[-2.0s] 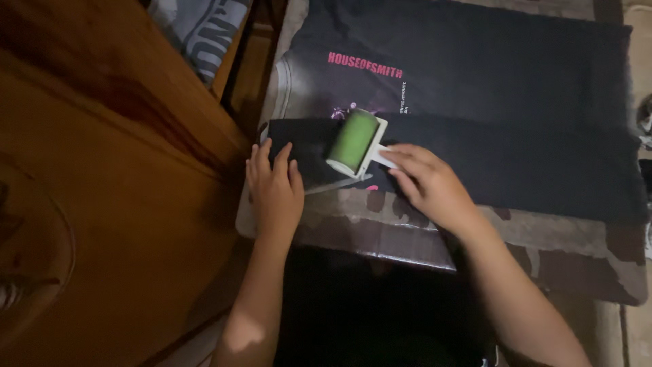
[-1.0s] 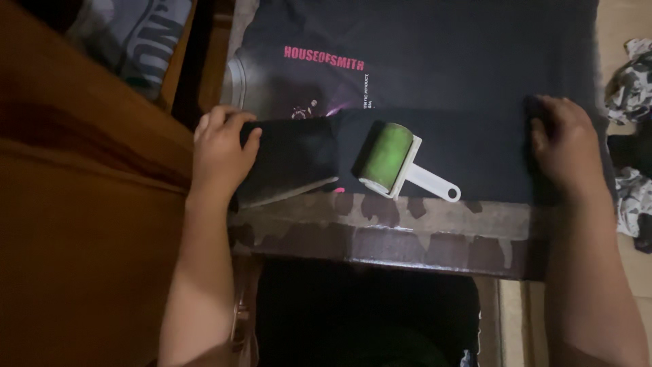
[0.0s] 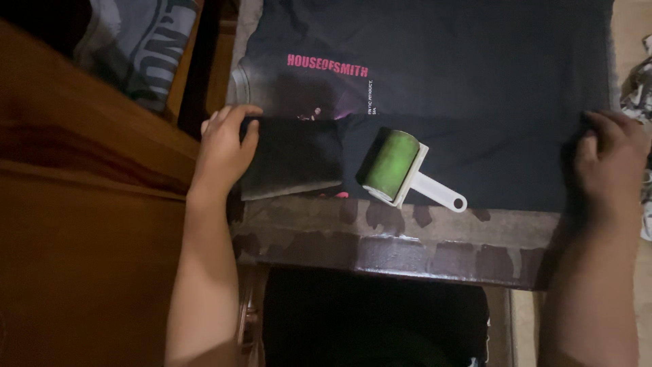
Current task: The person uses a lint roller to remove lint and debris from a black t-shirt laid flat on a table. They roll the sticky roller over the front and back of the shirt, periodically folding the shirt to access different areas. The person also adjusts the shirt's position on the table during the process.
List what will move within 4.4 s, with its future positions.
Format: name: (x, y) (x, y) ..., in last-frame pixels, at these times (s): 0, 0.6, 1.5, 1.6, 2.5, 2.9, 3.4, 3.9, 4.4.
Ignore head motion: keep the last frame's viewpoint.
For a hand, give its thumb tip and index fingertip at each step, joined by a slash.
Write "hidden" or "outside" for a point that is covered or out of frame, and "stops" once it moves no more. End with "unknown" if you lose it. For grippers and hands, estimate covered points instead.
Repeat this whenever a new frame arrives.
green lint roller with white handle: (397, 168) (397, 168) (397, 168) (397, 168) (402, 164) (334, 171) (269, 155) (315, 177) (237, 149)
left hand: (255, 124)/(257, 111) (281, 140)/(274, 117) (314, 165)/(297, 133) (316, 167)/(294, 132) (308, 173)/(291, 141) (273, 198)/(249, 172) (242, 204)/(236, 191) (222, 209)/(215, 189) (226, 217)/(216, 208)
right hand: (594, 141)/(592, 122) (613, 184)/(632, 181) (508, 187)/(530, 157) (522, 193)/(550, 163) (438, 206)/(430, 174) (383, 211)/(356, 184) (318, 193)/(288, 170) (359, 217)/(333, 193) (287, 191)/(251, 164)

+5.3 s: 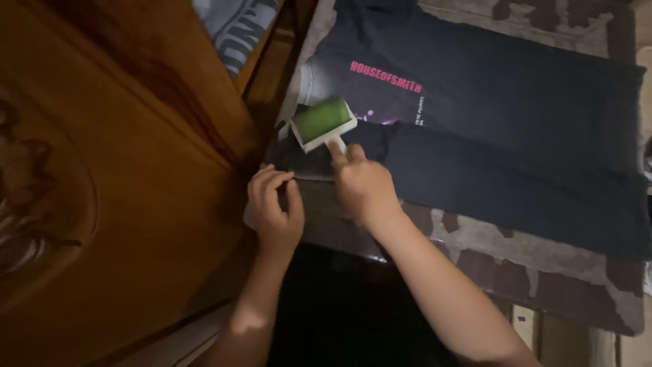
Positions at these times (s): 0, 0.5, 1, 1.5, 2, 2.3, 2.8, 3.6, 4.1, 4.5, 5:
green lint roller with white handle: (324, 124) (384, 161) (449, 153) (457, 171) (527, 192) (519, 137) (565, 227) (587, 203) (625, 185) (630, 180) (632, 215)
left hand: (292, 181)/(289, 174) (298, 177)/(288, 168) (371, 149)/(373, 129) (383, 159)/(372, 126) (403, 177)/(400, 150) stops
right hand: (340, 168)/(334, 138) (398, 212)/(397, 187) (452, 201)/(454, 178) (462, 223)/(463, 196) (519, 244)/(528, 219) (509, 180)/(516, 161) (555, 283)/(570, 255) (577, 254)/(588, 234) (604, 227)/(614, 213) (607, 220)/(619, 208) (608, 258)/(620, 243)

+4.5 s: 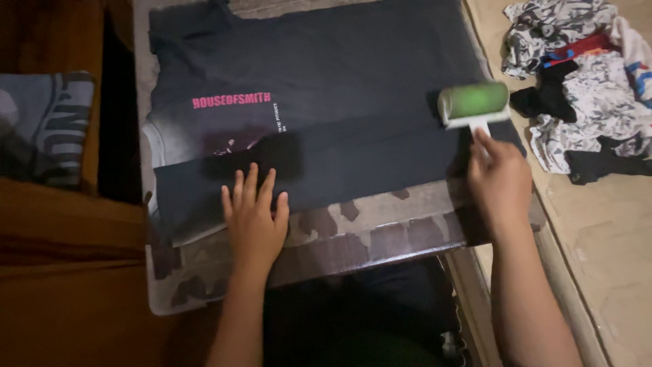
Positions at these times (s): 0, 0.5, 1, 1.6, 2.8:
green lint roller with white handle: (475, 105) (488, 136) (496, 111) (450, 179) (500, 193)
black t-shirt with pink lettering: (326, 110) (326, 110) (326, 110) (326, 110) (342, 141)
left hand: (285, 195)/(270, 169) (285, 195)/(270, 169) (275, 196)/(267, 173) (219, 237)/(215, 211) (233, 265)/(226, 246)
right hand: (474, 149)/(478, 133) (486, 182)/(490, 164) (497, 160)/(530, 133) (471, 191)/(475, 160) (523, 223)/(529, 192)

